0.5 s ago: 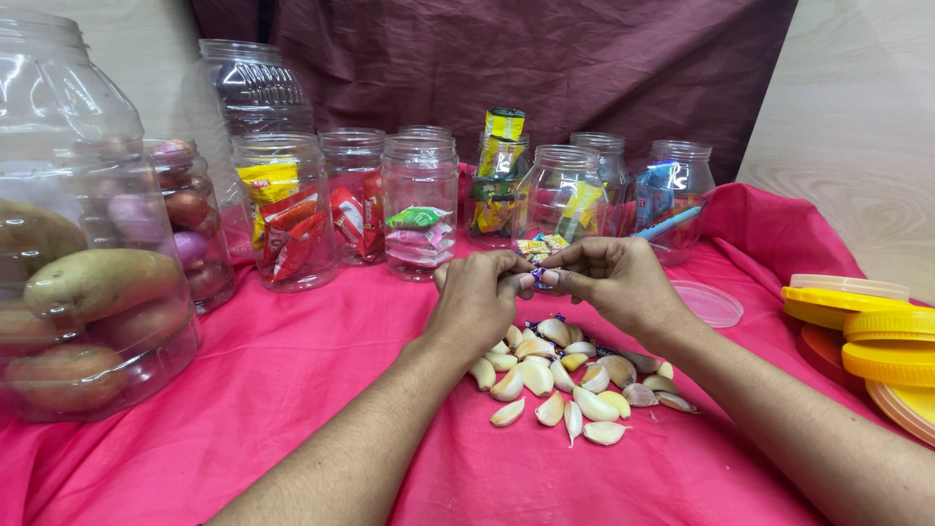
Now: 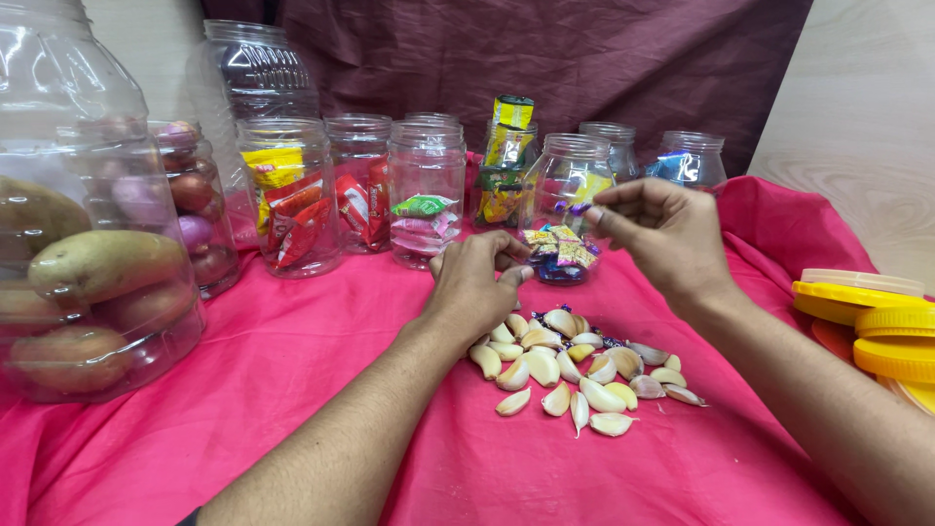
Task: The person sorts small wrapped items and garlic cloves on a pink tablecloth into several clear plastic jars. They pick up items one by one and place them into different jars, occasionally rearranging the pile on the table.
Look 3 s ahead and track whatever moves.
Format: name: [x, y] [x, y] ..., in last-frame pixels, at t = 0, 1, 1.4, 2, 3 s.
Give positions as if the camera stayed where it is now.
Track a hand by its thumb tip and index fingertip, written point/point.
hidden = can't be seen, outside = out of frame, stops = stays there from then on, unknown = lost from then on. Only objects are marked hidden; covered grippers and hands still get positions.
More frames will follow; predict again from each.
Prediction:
purple wrapped candy: hidden [551, 313] [550, 290] [546, 286] [594, 124]
left hand: [530, 271]/[526, 255] [539, 314]/[532, 311] [545, 285]/[536, 277] [558, 298]/[542, 283] [539, 278]/[533, 274]
right hand: [596, 211]/[595, 201] [593, 220]/[589, 212] [562, 299]/[545, 280] [568, 288]/[557, 278] [603, 121]/[602, 99]

